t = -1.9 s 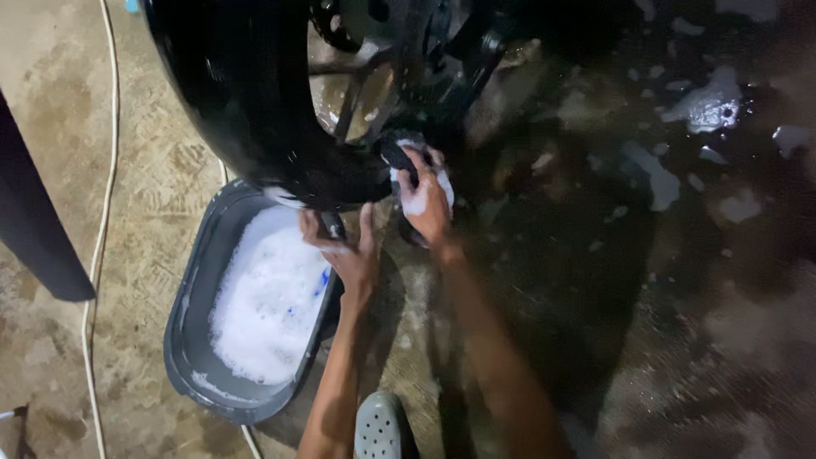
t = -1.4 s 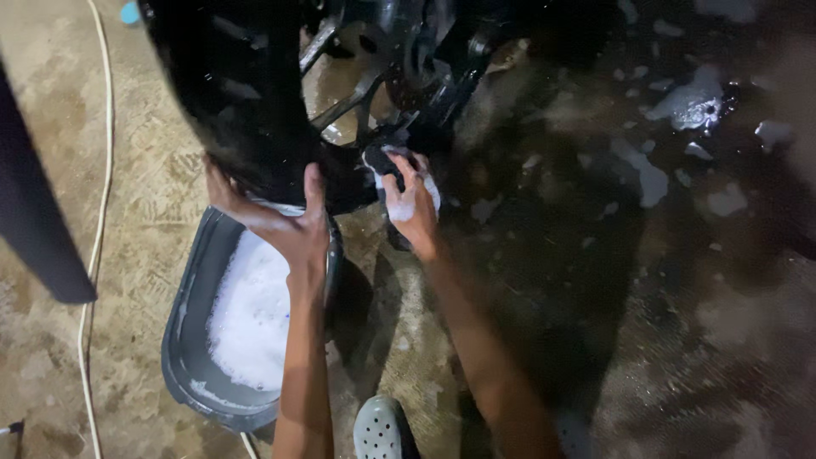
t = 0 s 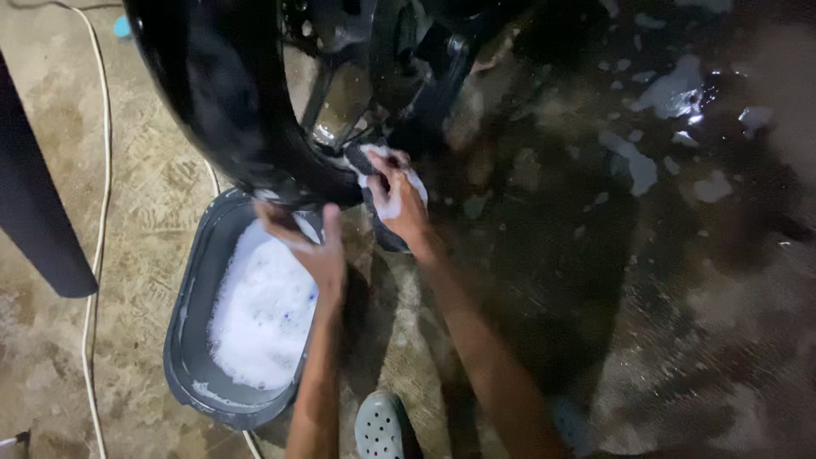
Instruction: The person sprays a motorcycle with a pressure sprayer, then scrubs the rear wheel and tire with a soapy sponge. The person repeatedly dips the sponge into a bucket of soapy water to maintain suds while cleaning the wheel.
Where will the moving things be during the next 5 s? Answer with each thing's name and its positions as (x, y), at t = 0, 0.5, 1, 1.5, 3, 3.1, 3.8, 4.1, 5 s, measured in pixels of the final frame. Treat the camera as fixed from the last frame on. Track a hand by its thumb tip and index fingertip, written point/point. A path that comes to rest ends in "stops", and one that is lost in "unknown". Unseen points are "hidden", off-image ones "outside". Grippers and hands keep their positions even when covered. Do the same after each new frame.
black motorcycle rear wheel: (291, 92) (282, 97) (281, 97) (285, 95) (284, 79) (274, 86) (282, 87) (274, 92) (302, 98)
left hand: (337, 207)/(257, 200) (339, 198)/(267, 197) (284, 167)/(169, 160) (346, 203)/(284, 198) (296, 160)/(213, 174) (318, 177)/(251, 197) (296, 160)/(191, 159) (357, 199)/(299, 199) (342, 215)/(328, 208)

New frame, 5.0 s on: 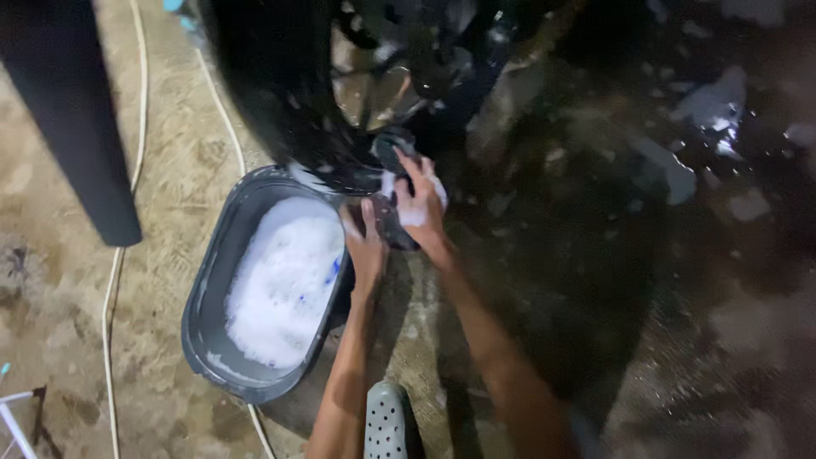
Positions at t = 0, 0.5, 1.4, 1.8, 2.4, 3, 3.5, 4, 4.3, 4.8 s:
dark soapy sponge: (399, 163) (308, 246) (278, 301) (259, 300) (260, 285) (298, 291) (297, 298) (267, 274) (275, 266) (285, 249)
black motorcycle rear wheel: (338, 87) (361, 107) stops
left hand: (366, 206)/(351, 198) (287, 257)/(288, 231) (291, 321)/(261, 312) (234, 298)/(245, 295) (245, 281)/(241, 283) (297, 295)/(282, 302) (296, 294)/(291, 309) (255, 271)/(252, 262) (269, 267)/(261, 261) (266, 238)/(275, 250)
right hand: (398, 179)/(398, 151) (304, 240)/(323, 223) (288, 284)/(289, 279) (258, 295)/(270, 274) (262, 271)/(262, 256) (295, 297)/(293, 276) (303, 280)/(302, 274) (262, 258)/(269, 248) (279, 258)/(289, 242) (287, 245)/(298, 230)

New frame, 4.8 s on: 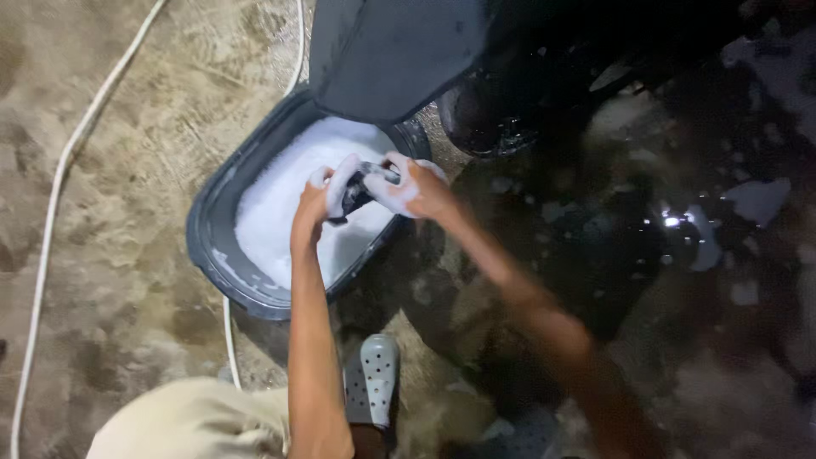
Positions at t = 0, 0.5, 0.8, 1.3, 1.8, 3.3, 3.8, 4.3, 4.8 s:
dark soapy sponge: (361, 186) (557, 214) (581, 198) (569, 180) (597, 118) (565, 134) (532, 150) (536, 148) (555, 110)
black motorcycle rear wheel: (535, 87) (535, 87) (535, 87) (535, 87) (535, 87) (535, 87) (535, 87) (585, 12) outside
left hand: (347, 167)/(341, 183) (526, 185)/(511, 198) (555, 165)/(557, 178) (511, 162)/(533, 164) (544, 163)/(531, 154) (575, 158)/(568, 159) (587, 117)/(602, 104) (551, 105)/(496, 64) (571, 76)/(553, 24)
right hand: (371, 184)/(384, 172) (552, 205)/(548, 200) (578, 194)/(559, 183) (555, 186)/(541, 176) (591, 116)/(604, 87) (559, 121)/(556, 112) (536, 141)/(537, 130) (522, 130)/(521, 126) (538, 122)/(540, 110)

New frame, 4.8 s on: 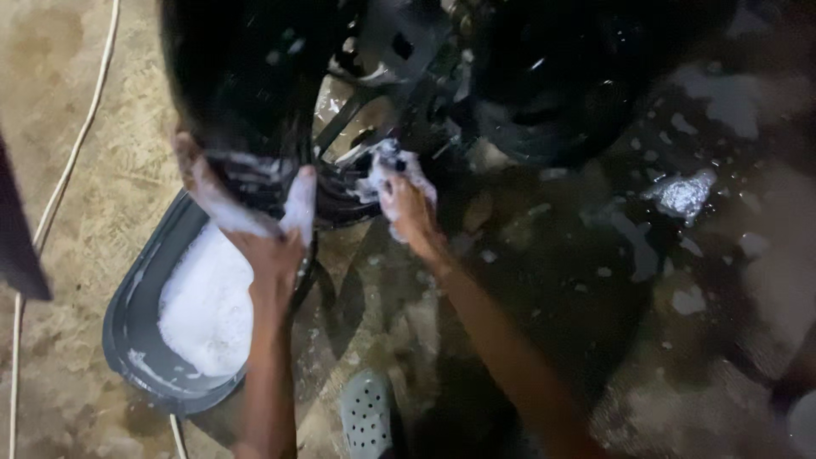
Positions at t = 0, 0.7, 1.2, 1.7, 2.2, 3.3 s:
dark soapy sponge: (395, 172) (395, 176) (397, 175) (394, 186) (383, 204) (378, 202)
black motorcycle rear wheel: (312, 105) (319, 106) (333, 104) (333, 106) (320, 102) (308, 103)
left hand: (303, 177)/(199, 162) (318, 204)/(243, 204) (324, 196)/(258, 191) (322, 201)/(260, 197) (301, 178)/(215, 154) (291, 188)/(214, 176)
right hand: (379, 187)/(382, 174) (386, 189)/(384, 167) (379, 202)/(379, 177) (376, 198)/(375, 165) (389, 200)/(393, 190) (380, 180)/(378, 175)

